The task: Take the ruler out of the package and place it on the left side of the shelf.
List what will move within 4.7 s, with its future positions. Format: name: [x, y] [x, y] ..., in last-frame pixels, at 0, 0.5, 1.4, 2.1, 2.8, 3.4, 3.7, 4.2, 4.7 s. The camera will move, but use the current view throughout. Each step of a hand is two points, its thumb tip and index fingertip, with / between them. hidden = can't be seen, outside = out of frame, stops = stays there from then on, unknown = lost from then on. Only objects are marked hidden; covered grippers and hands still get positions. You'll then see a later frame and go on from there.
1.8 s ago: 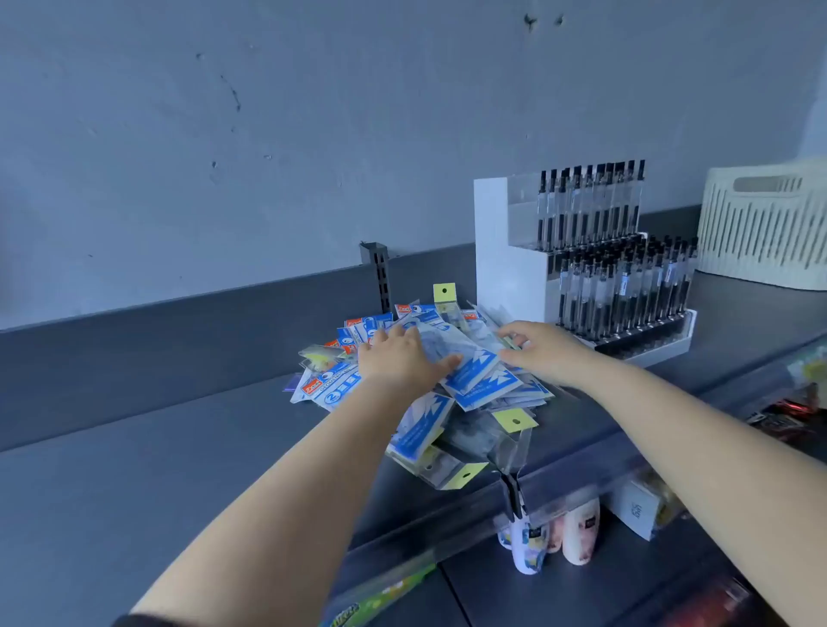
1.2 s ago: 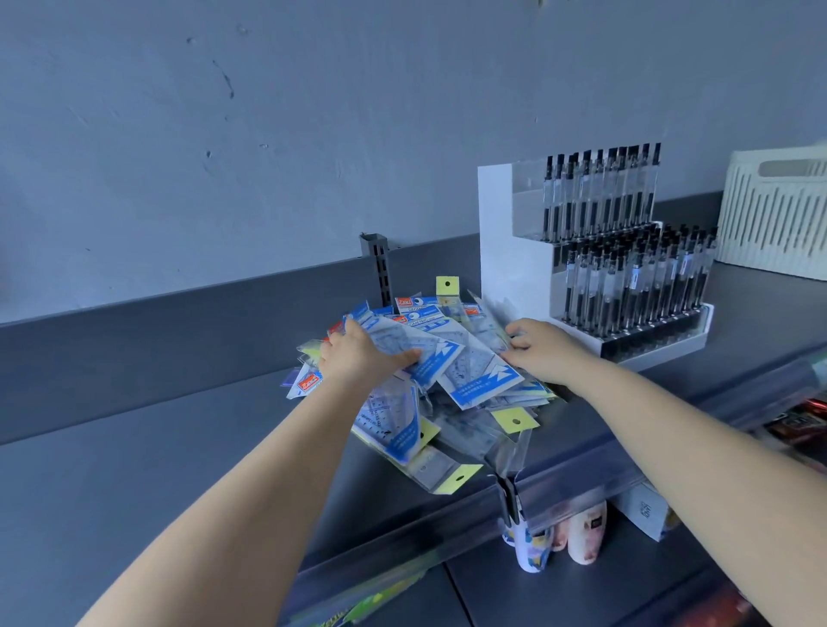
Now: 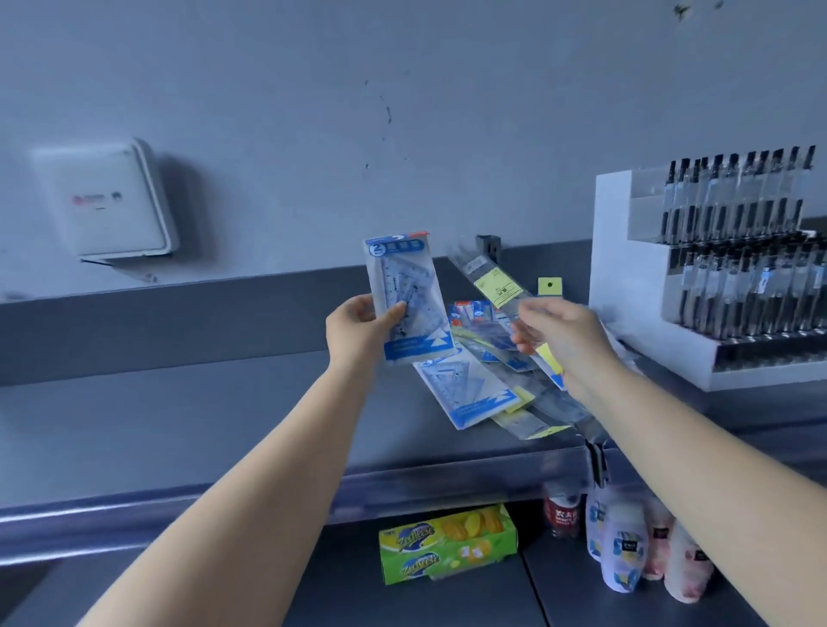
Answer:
blue triangle ruler pack: [408, 296] [193, 337] [274, 403] stops
clear ruler with yellow label: [507, 300] [321, 327] [228, 331] [16, 377] outside stops
blue triangle ruler pack: [558, 341] [558, 341] [558, 341] [558, 341] [558, 341] [558, 341] [558, 341] [558, 341] [536, 335]
left hand: [404, 303]/[394, 300] [169, 337]/[167, 341] [143, 340]/[135, 312] outside [92, 363]/[92, 348] [413, 341]/[406, 329] [510, 340]/[491, 333] [562, 348]/[505, 344] [537, 336]/[496, 331]
right hand: [519, 311]/[514, 308] [326, 343]/[316, 327] [247, 352]/[240, 335] [39, 328]/[54, 322] [159, 342]/[163, 329] [457, 340]/[460, 322] [576, 335]/[574, 326] [594, 348]/[604, 336] [557, 339]/[593, 330]

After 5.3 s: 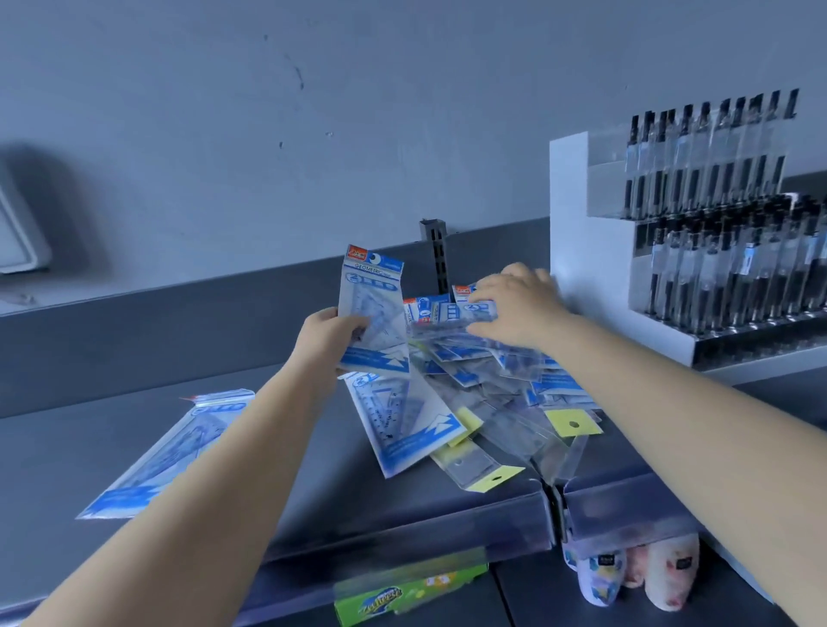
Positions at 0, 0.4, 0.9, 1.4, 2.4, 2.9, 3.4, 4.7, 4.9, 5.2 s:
blue triangle ruler pack: [373, 312] [356, 311] [256, 340] [201, 427] stops
clear straight ruler: hidden [488, 332] [339, 311] [142, 410] outside stops
purple-tinted ruler in sleeve: hidden hidden hidden hidden hidden hidden hidden [550, 281] [535, 274] [552, 270]
left hand: [366, 327]/[362, 325] [344, 337]/[348, 323] [238, 369]/[243, 356] [50, 401]/[55, 408] outside [89, 393]/[100, 381] [355, 366]/[356, 341] [484, 332]/[471, 329] [477, 339]/[458, 334] [418, 290]/[422, 292]
right hand: [464, 321]/[466, 297] [472, 307]/[471, 302] [340, 287]/[345, 289] [151, 362]/[138, 361] outside [169, 386]/[172, 367] [439, 354]/[449, 332] [574, 284]/[564, 289] [570, 281]/[553, 282] [564, 271]/[555, 259]

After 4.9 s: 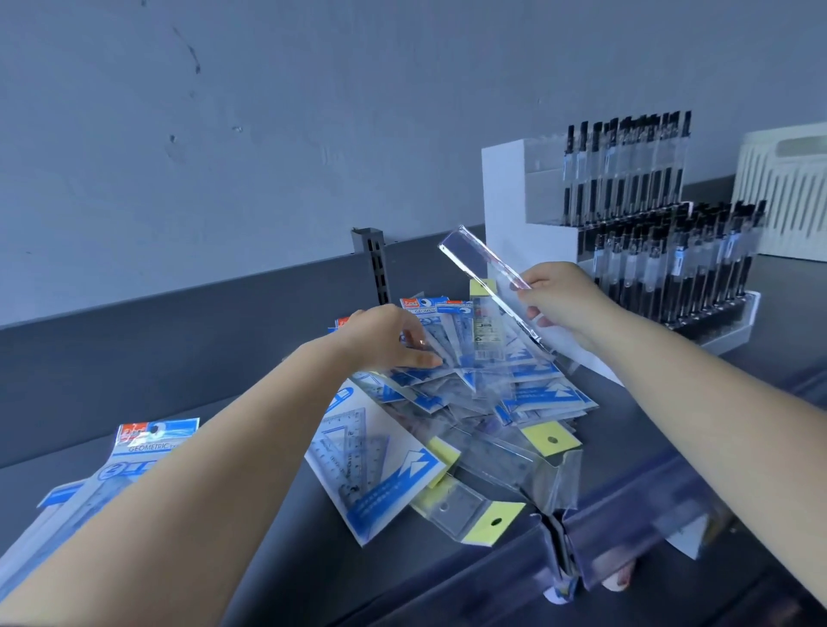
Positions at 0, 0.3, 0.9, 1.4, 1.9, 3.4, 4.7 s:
purple-tinted ruler in sleeve: [495, 288] [514, 284] [170, 399] outside outside stops
clear straight ruler: hidden [398, 292] [42, 426] outside outside hidden hidden
ruler with yellow tab and barcode: [487, 330] [487, 330] [487, 330] hidden hidden [495, 328] [513, 277]
blue triangle ruler pack: hidden hidden hidden hidden hidden [441, 339] [471, 321]
left hand: [441, 358]/[419, 353] [376, 310]/[382, 312] [48, 398]/[47, 401] outside outside [415, 365]/[401, 351] [425, 328]/[429, 341]
right hand: [526, 294]/[511, 295] [521, 285]/[514, 274] [171, 398]/[169, 374] outside outside [480, 346]/[501, 335] [540, 320]/[537, 322]

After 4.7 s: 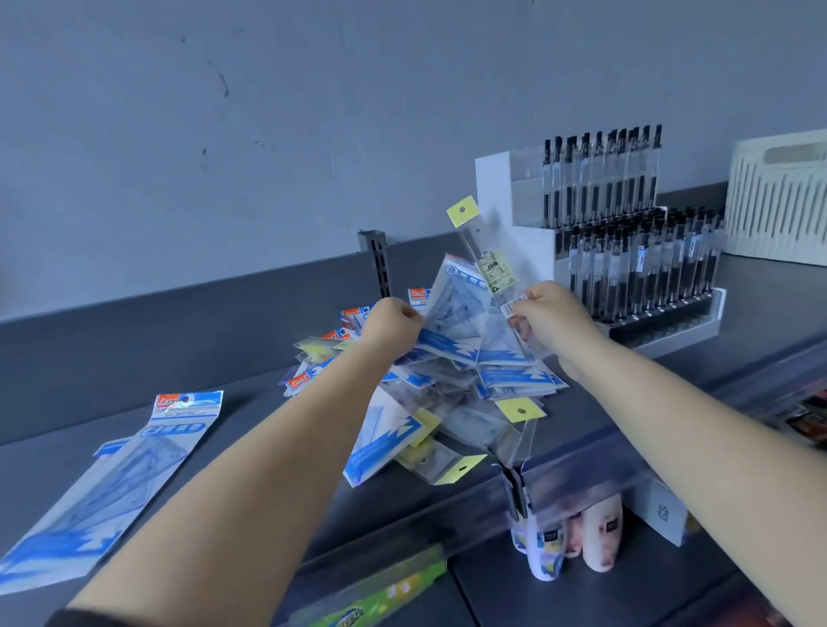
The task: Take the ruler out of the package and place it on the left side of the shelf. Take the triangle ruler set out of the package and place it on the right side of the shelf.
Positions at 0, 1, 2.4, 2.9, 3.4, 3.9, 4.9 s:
ruler with yellow tab and barcode: [494, 269] [66, 369] outside stops
blue triangle ruler pack: [455, 310] [86, 489] stops
blue triangle ruler pack: hidden hidden hidden hidden [487, 332] [494, 340] [513, 261]
left hand: [412, 317]/[415, 328] outside outside [276, 372]/[269, 348] [425, 347]/[408, 338] [421, 342]/[413, 335] [508, 350]/[445, 342]
right hand: [516, 307]/[515, 310] [39, 484]/[24, 460] outside [331, 372]/[327, 345] [480, 340]/[495, 334] [483, 331]/[518, 310] [543, 276]/[557, 277]

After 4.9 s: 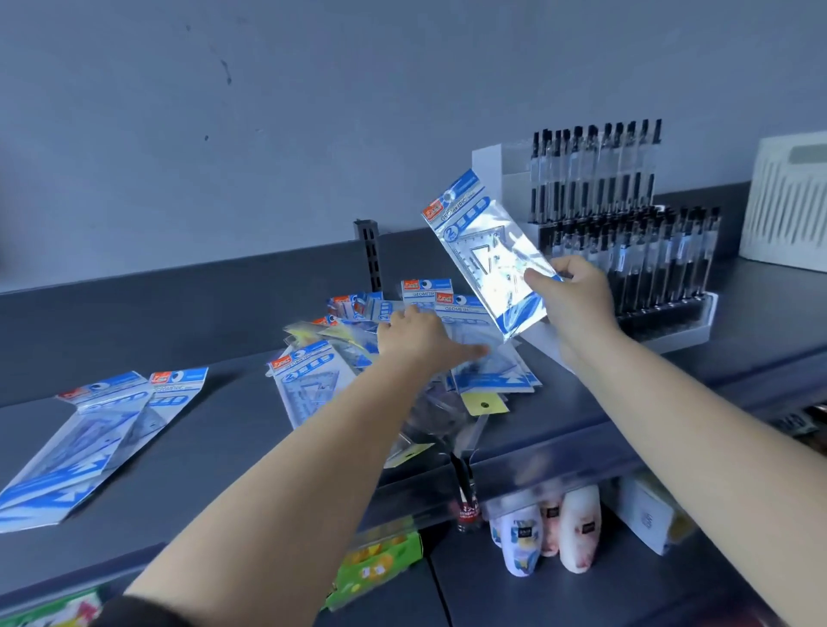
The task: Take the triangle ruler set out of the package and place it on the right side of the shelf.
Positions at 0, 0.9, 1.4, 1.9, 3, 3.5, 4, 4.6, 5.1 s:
blue triangle ruler pack: [491, 255] [357, 251] [158, 294] [137, 422] [137, 422] [137, 422] [137, 422] [137, 422] hidden
blue triangle ruler pack: [430, 300] [296, 285] [70, 373] [75, 451] [75, 451] [75, 451] hidden hidden hidden
blue triangle ruler pack: [485, 343] [485, 343] [485, 343] [485, 343] [441, 313] [390, 278] [275, 276] [89, 329] [79, 430]
short ruler with yellow label: hidden hidden hidden hidden [331, 372] [305, 367] [154, 392] outside outside
left hand: [485, 345]/[428, 333] [288, 303]/[282, 302] [54, 377]/[45, 379] [118, 368]/[128, 360] [353, 379]/[311, 388] [306, 382]/[290, 388] [131, 408]/[160, 394] outside outside
right hand: [521, 271]/[533, 273] [395, 280]/[389, 263] [190, 327]/[182, 300] [195, 356]/[199, 328] [450, 335]/[460, 332] [406, 314]/[408, 308] [289, 320]/[284, 315] [105, 371]/[101, 365] outside

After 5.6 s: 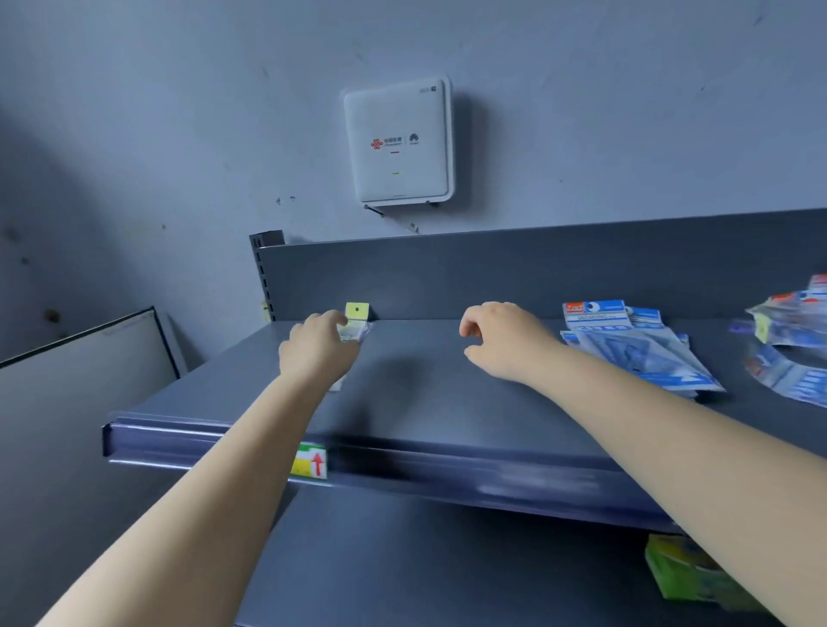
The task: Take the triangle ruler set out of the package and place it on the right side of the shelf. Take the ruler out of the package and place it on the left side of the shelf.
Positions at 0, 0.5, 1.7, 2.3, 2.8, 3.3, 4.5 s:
short ruler with yellow label: [362, 334] [315, 356] stops
blue triangle ruler pack: [788, 378] [788, 378] [788, 305] [748, 309] [712, 302] [636, 341] [565, 334]
purple-tinted ruler in sleeve: hidden hidden hidden outside outside [800, 303] [319, 304]
left hand: [348, 339]/[343, 320] [702, 331]/[678, 317] outside [782, 297]/[761, 296] [726, 294]/[706, 291] [622, 324]/[619, 322] [319, 300]/[312, 298]
right hand: [473, 337]/[460, 328] [786, 339]/[763, 325] outside outside outside outside [327, 309]/[327, 307]

